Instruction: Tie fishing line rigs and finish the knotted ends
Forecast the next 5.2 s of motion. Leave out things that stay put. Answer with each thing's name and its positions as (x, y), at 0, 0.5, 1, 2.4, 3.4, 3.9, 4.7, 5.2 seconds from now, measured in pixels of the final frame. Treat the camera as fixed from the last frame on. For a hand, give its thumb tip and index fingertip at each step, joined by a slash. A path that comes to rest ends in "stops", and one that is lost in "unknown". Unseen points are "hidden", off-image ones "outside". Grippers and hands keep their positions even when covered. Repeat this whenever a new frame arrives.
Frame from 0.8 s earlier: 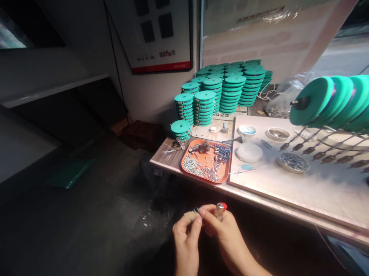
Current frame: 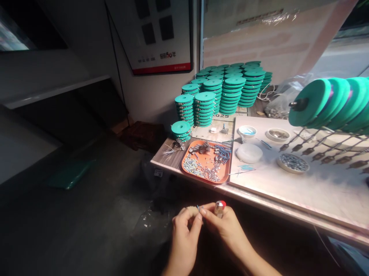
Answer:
lighter with red button: (220, 208) (222, 206) (221, 204) (223, 210) (174, 226) (169, 228) stops
bunch of thin blue tubes: (198, 209) (203, 205) (203, 207) (201, 210) (163, 228) (158, 230) (162, 230) (162, 232)
left hand: (201, 213)/(208, 218) (203, 212)/(210, 214) (209, 211)/(210, 219) (205, 214)/(209, 223) (162, 228)/(162, 238) (157, 231)/(156, 244) (160, 231)/(158, 245) (160, 233)/(158, 247)
right hand: (199, 210)/(199, 215) (203, 205)/(204, 208) (204, 205)/(206, 211) (202, 208)/(202, 215) (172, 214)/(179, 239) (168, 218)/(176, 241) stops

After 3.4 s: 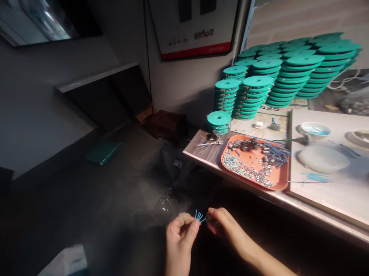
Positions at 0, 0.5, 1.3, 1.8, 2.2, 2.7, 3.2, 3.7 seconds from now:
bunch of thin blue tubes: (199, 218) (193, 219) (197, 220) (197, 221) (199, 223) (201, 224) (201, 226) (203, 227)
left hand: (200, 219)/(197, 228) (193, 220)/(191, 232) (195, 221)/(193, 233) (196, 222)/(194, 235) (197, 223)/(194, 236) (198, 225)/(196, 237) (199, 227)/(196, 237) (202, 228)/(197, 239)

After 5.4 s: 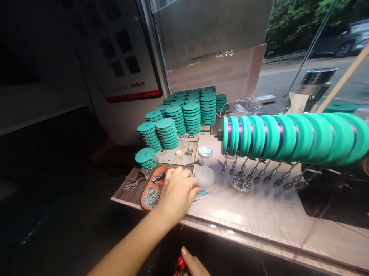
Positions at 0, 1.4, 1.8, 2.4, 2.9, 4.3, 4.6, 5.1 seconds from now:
lighter with red button: hidden hidden outside (186, 270) outside outside outside outside
single thin blue tube: hidden (179, 265) outside outside outside outside outside outside
left hand: (201, 188)/(199, 190) (176, 261)/(170, 261) outside outside outside outside outside outside

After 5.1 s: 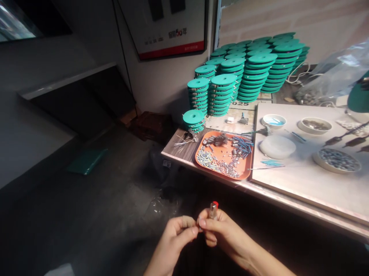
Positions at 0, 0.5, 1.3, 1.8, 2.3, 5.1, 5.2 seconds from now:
lighter with red button: (213, 212) (213, 212) (208, 216) (205, 221) (209, 217) (264, 214) (255, 217)
bunch of thin blue tubes: hidden hidden hidden hidden hidden (231, 208) (225, 215)
left hand: (198, 224)/(197, 233) (202, 228)/(200, 233) (200, 231)/(196, 237) (199, 233)/(197, 238) (198, 229)/(197, 232) (236, 213)/(219, 194) (229, 219)/(212, 199)
right hand: (199, 222)/(202, 225) (199, 223)/(200, 225) (206, 204)/(204, 231) (202, 210)/(212, 239) (207, 202)/(213, 232) (238, 215)/(227, 209) (230, 217)/(222, 211)

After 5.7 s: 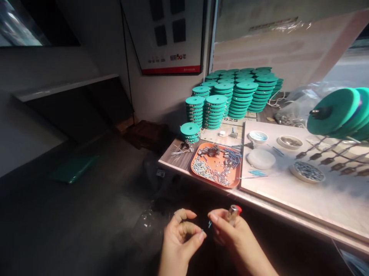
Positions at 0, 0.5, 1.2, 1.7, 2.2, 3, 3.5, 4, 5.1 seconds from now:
lighter with red button: (233, 215) (226, 223) (224, 216) (228, 213) (232, 213) outside outside (278, 254) (296, 231)
bunch of thin blue tubes: (210, 224) (204, 231) (207, 229) (211, 224) (213, 221) (242, 275) outside (246, 242) (258, 228)
left hand: (206, 231)/(193, 216) (206, 224)/(196, 211) (208, 221)/(199, 210) (210, 218)/(205, 213) (225, 224)/(224, 236) outside outside (251, 243)/(252, 260) (268, 234)/(265, 242)
right hand: (209, 215)/(210, 225) (203, 222)/(202, 231) (206, 219)/(205, 229) (211, 214)/(209, 220) (215, 216)/(217, 225) outside/(234, 248) outside/(238, 275) (255, 255)/(243, 229) (263, 225)/(257, 231)

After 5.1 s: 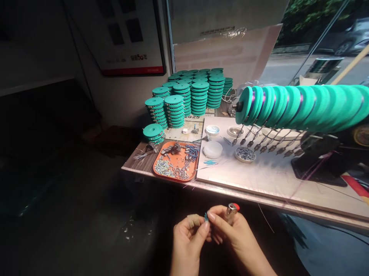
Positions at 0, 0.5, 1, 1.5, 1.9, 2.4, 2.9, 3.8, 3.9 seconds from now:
lighter with red button: (232, 212) (227, 216) (225, 217) (222, 213) (221, 215) (221, 216) (219, 217) (213, 216) (213, 215)
bunch of thin blue tubes: (206, 218) (203, 223) (203, 229) (203, 227) (201, 226) (198, 222) (194, 217) (190, 217) (189, 216)
left hand: (212, 221)/(212, 229) (209, 225)/(211, 235) (206, 225)/(208, 238) (205, 222)/(210, 236) (208, 228)/(209, 240) (204, 225)/(205, 235) (197, 222)/(199, 230) (192, 221)/(196, 231) (192, 221)/(195, 232)
right hand: (208, 214)/(207, 221) (202, 218)/(205, 228) (200, 220)/(203, 232) (201, 216)/(202, 225) (200, 217)/(202, 227) (199, 217)/(201, 226) (196, 216)/(194, 222) (190, 216)/(192, 224) (192, 216)/(194, 226)

